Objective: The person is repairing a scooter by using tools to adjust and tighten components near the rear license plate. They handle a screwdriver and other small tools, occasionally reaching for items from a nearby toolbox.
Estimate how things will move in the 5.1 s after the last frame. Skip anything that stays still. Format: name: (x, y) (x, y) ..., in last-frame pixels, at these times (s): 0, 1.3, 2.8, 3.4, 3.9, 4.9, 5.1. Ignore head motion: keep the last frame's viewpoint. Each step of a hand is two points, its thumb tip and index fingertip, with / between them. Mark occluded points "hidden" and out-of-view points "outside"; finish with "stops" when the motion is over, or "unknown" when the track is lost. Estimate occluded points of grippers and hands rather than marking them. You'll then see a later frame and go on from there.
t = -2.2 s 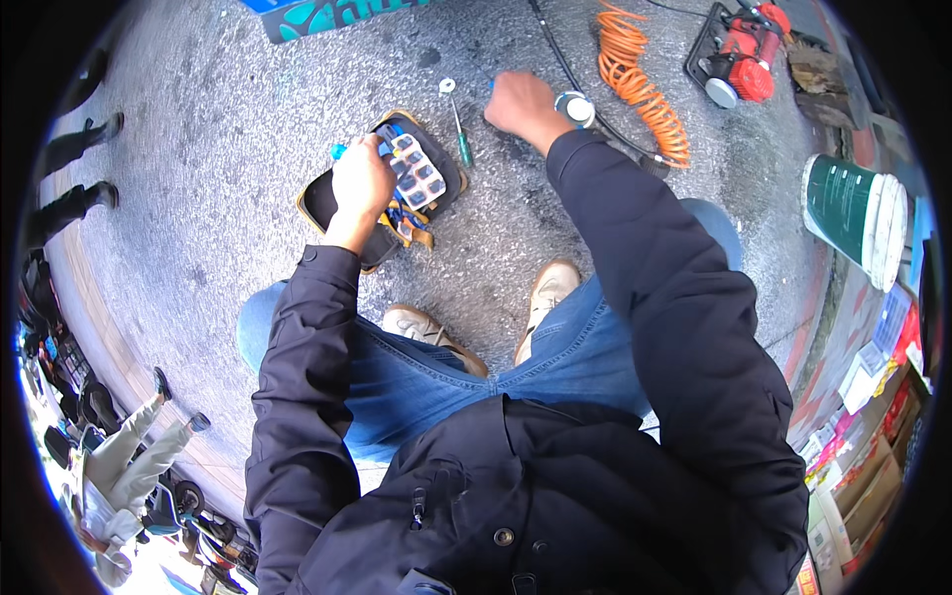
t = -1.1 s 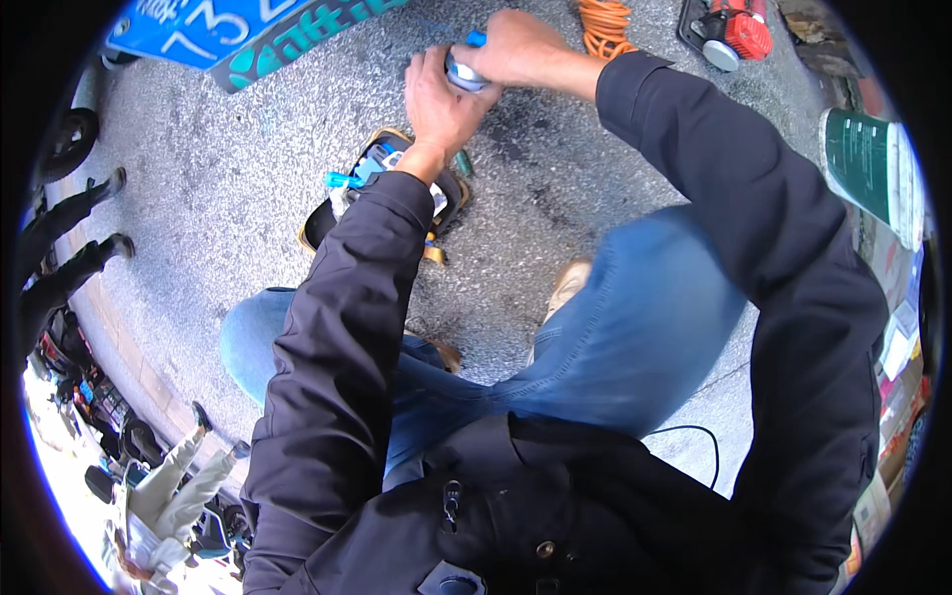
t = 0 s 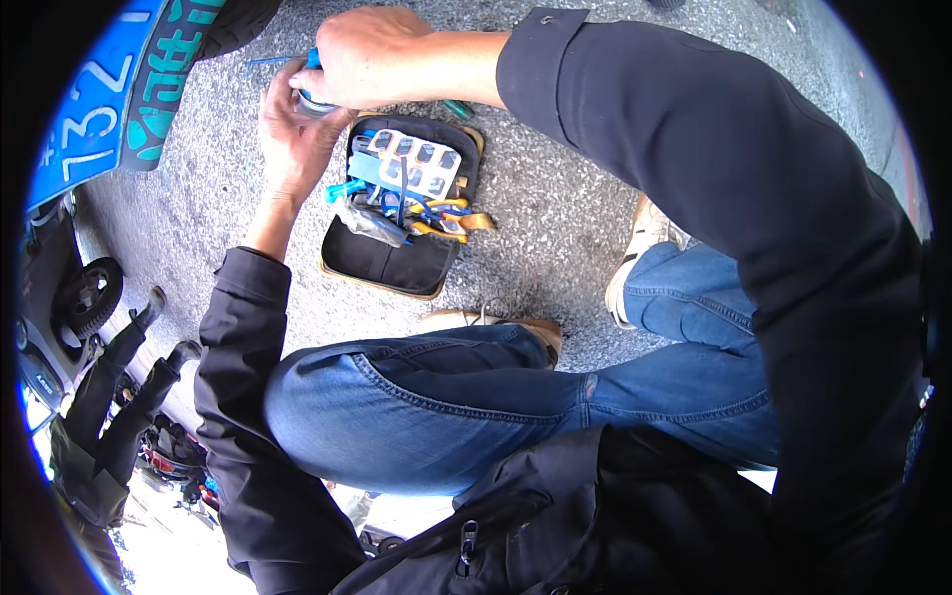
white can cap: hidden (299, 94) (256, 118) (257, 121) (261, 117) (285, 100) (290, 104)
blue-handled reamer tool: (311, 59) (382, 66) (339, 94) (319, 91) (334, 91) (352, 63) (339, 57)
left hand: (358, 107)/(310, 66) (322, 103)/(290, 66) (276, 118)/(256, 104) (277, 124)/(258, 101) (279, 120)/(263, 96) (298, 104)/(283, 88) (306, 110)/(289, 94)
right hand: (301, 92)/(338, 76) (367, 100)/(382, 69) (337, 106)/(347, 79) (320, 102)/(344, 97) (331, 83)/(352, 100) (351, 60)/(368, 74) (330, 66)/(353, 62)

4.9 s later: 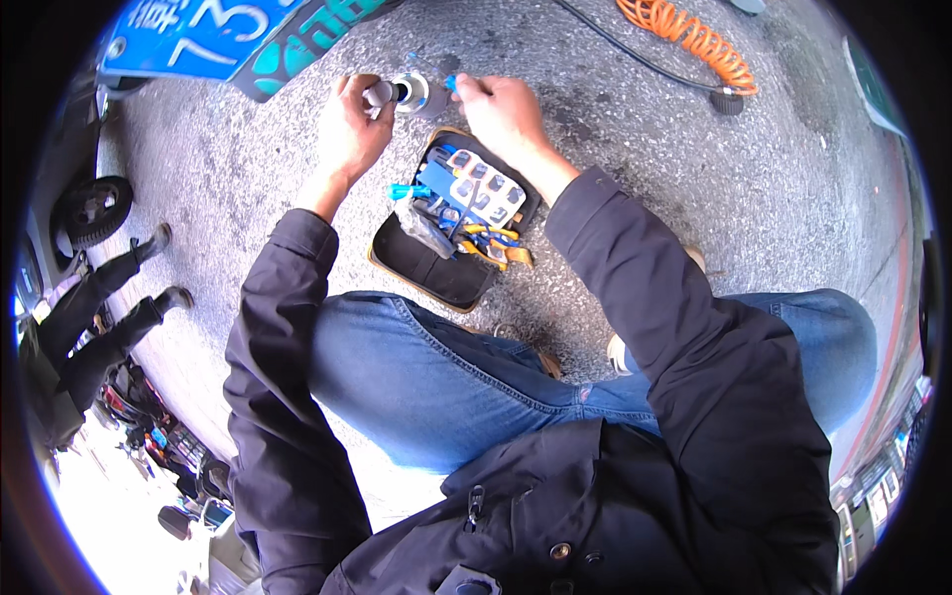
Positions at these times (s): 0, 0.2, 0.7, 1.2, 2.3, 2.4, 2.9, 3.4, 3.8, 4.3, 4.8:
blue-handled reamer tool: (452, 83) (451, 75) (412, 58) (407, 52) (394, 48) (390, 33) (385, 59) (384, 50) (381, 47) (379, 44) (376, 40)
left hand: (389, 102)/(379, 81) (390, 110)/(379, 88) (375, 111)/(361, 83) (375, 109)/(361, 85) (322, 15)/(316, 2) (327, 9)/outside (325, 10)/(327, 4) (327, 11)/(327, 4) (332, 11)/outside (330, 12)/outside (320, 24)/(317, 5)
right hand: (455, 81)/(460, 98) (438, 80)/(454, 83) (393, 72)/(418, 69) (388, 71)/(417, 65) (370, 49)/(405, 58) (376, 43)/(381, 60) (380, 45)/(371, 69) (389, 35)/(372, 65) (380, 27)/(379, 59) (375, 29)/(376, 64) (378, 26)/(362, 49)

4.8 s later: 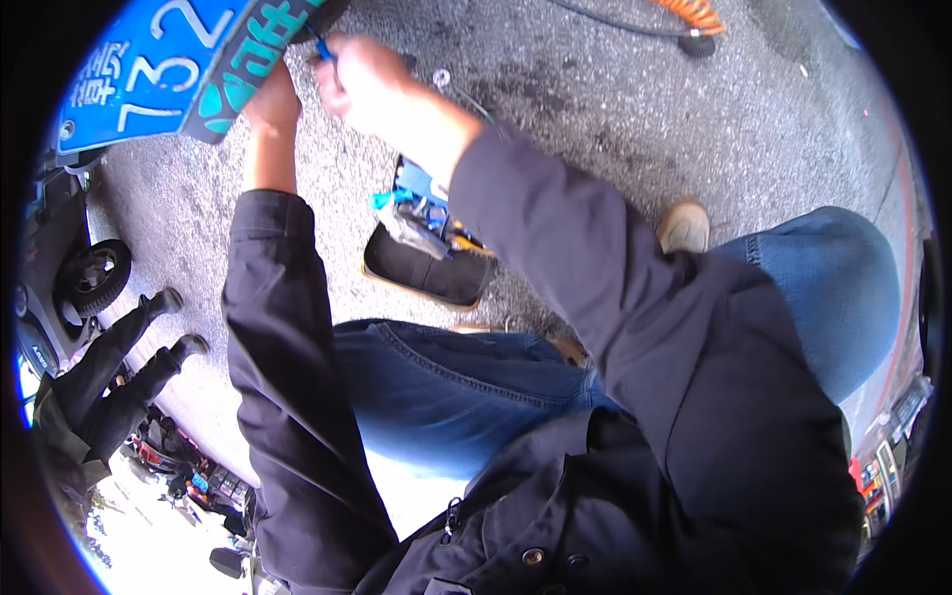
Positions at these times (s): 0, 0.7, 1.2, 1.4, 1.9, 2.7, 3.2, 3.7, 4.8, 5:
blue-handled reamer tool: (323, 51) (327, 61) (483, 68) (503, 81) (492, 83) (497, 85) stops
blue-handled needle tool: (384, 199) (384, 199) (384, 199) (384, 199) (384, 199) (399, 195) (392, 191) (307, 220) (510, 83) (529, 77)
left hand: (272, 48)/(265, 30) (281, 47)/(275, 36) (279, 57)/(278, 51) (310, 80)/(308, 92) (360, 128)/(334, 98) (389, 190)/(394, 177) (373, 193)/(379, 184) (289, 226)/(297, 216) (305, 51)/(319, 38) (305, 52)/(324, 33)
right hand: (326, 37)/(315, 63) (322, 48)/(317, 78) (474, 73)/(490, 67) (510, 83)/(510, 70) (507, 75)/(493, 61) (463, 111)/(464, 104) (465, 191)/(468, 151) (462, 178)/(475, 154) (503, 109)/(552, 84) (520, 94)/(560, 63)

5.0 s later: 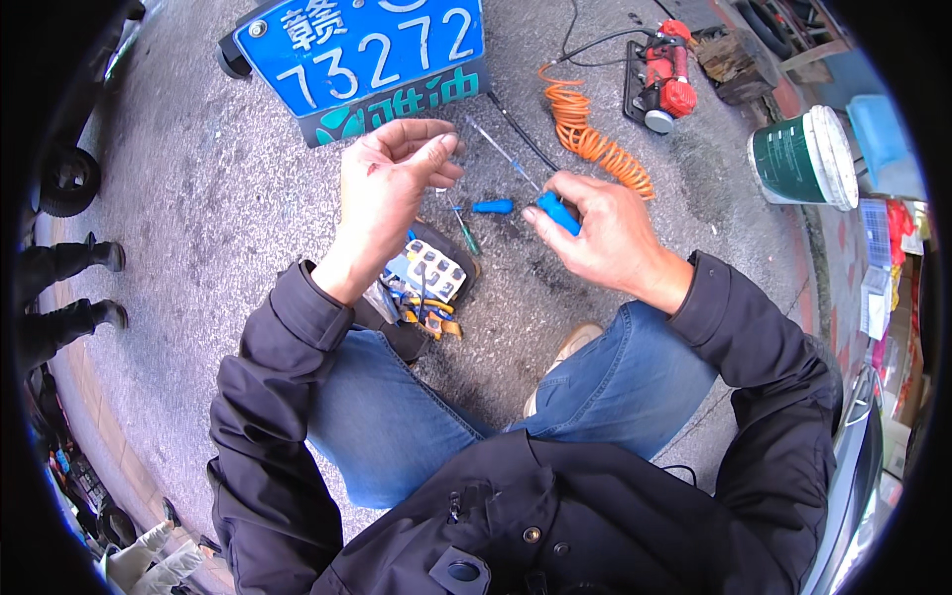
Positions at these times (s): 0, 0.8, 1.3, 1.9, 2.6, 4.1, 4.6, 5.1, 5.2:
blue-handled needle tool: (555, 210) (605, 170) (670, 167) (669, 157) (667, 139) hidden (385, 221) (381, 230) (381, 231)
blue tire repair strip: hidden hidden hidden hidden hidden (368, 285) (312, 250) (306, 259) (306, 255)
left hand: (449, 137)/(451, 130) (446, 78)/(462, 78) (550, 74)/(559, 80) (590, 211)/(588, 216) (504, 347)/(506, 341) (353, 255)/(351, 256) (273, 238)/(278, 232) stops
right hand: (532, 215)/(555, 206) (544, 194)/(566, 185) (622, 191)/(640, 185) (683, 128)/(687, 144) (717, 69)/(660, 50) (506, 49)/(468, 58) (378, 216)/(388, 202) (375, 228)/(384, 216) (374, 230)/(384, 217)

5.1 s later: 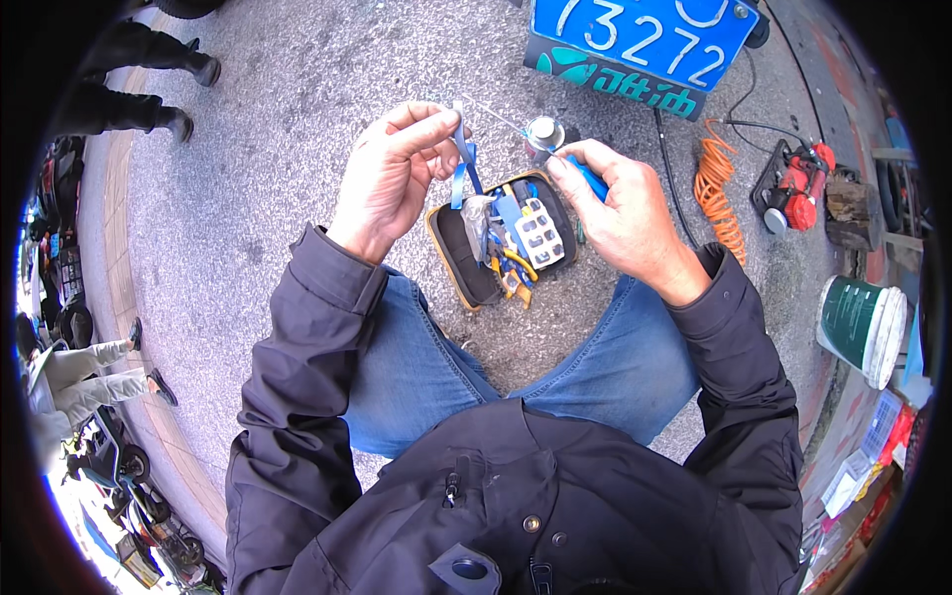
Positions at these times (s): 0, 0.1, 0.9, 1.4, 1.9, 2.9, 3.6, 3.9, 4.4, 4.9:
blue-handled needle tool: (585, 174) (585, 175) (583, 178) (586, 179) (589, 177) (580, 166) (576, 165) (562, 169) (545, 171) (545, 165)
blue tire repair strip: (464, 158) (466, 154) (470, 158) (470, 158) (470, 162) (458, 147) (470, 114) (460, 99) (449, 102) (446, 105)
left hand: (443, 116)/(451, 114) (444, 118)/(453, 117) (451, 122)/(461, 120) (456, 116)/(465, 113) (456, 127)/(467, 128) (450, 120)/(456, 114) (430, 107)/(453, 110) (426, 120)/(442, 121) (423, 129)/(435, 131) (423, 134)/(444, 128)
right hand: (551, 169)/(556, 163) (550, 170)/(556, 164) (549, 174)/(555, 170) (550, 176)/(558, 170) (557, 180)/(562, 169) (557, 173)/(561, 148) (553, 167)/(553, 137) (542, 170)/(539, 144) (528, 176)/(526, 151) (527, 168)/(526, 146)

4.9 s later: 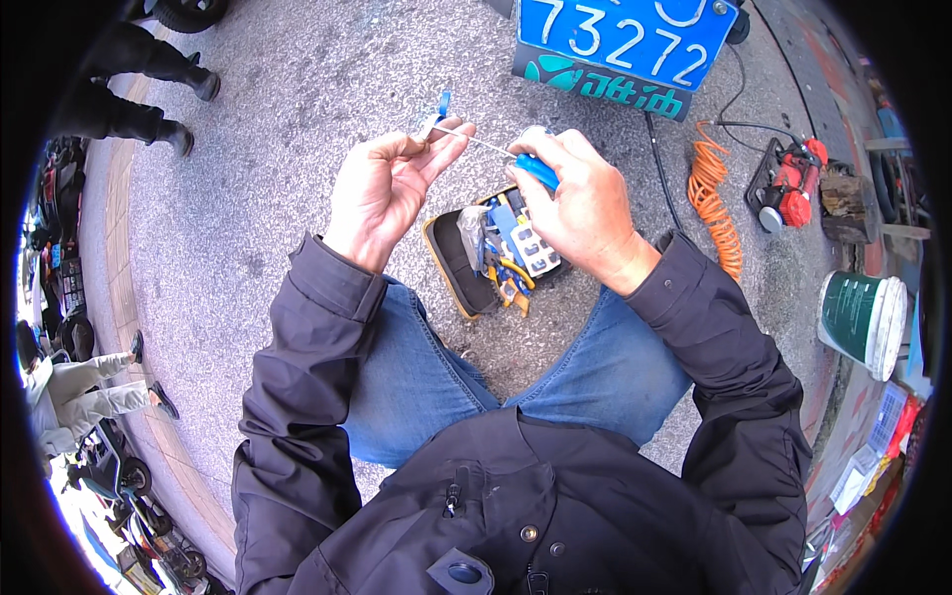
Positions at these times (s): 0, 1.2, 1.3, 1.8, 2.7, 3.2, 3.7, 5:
blue-handled needle tool: (535, 170) (559, 167) (527, 165) (538, 174) (512, 132) (493, 132) (499, 147) (702, 255)
blue tire repair strip: (437, 115) (431, 126) (423, 127) (414, 135) (420, 72) (405, 66) (392, 110) (633, 156)
left hand: (416, 144)/(436, 138) (382, 98)/(388, 92) (391, 102)/(402, 79) (421, 115)/(434, 109) (383, 117)/(398, 123) (369, 133)/(378, 135) outside (620, 140)/(629, 140)
right hand: (518, 173)/(516, 152) (520, 158)/(513, 149) (522, 159)/(509, 165) (527, 144)/(509, 154) (494, 107)/(475, 109) (476, 111)/(458, 112) (479, 126)/(460, 128) (705, 231)/(674, 231)

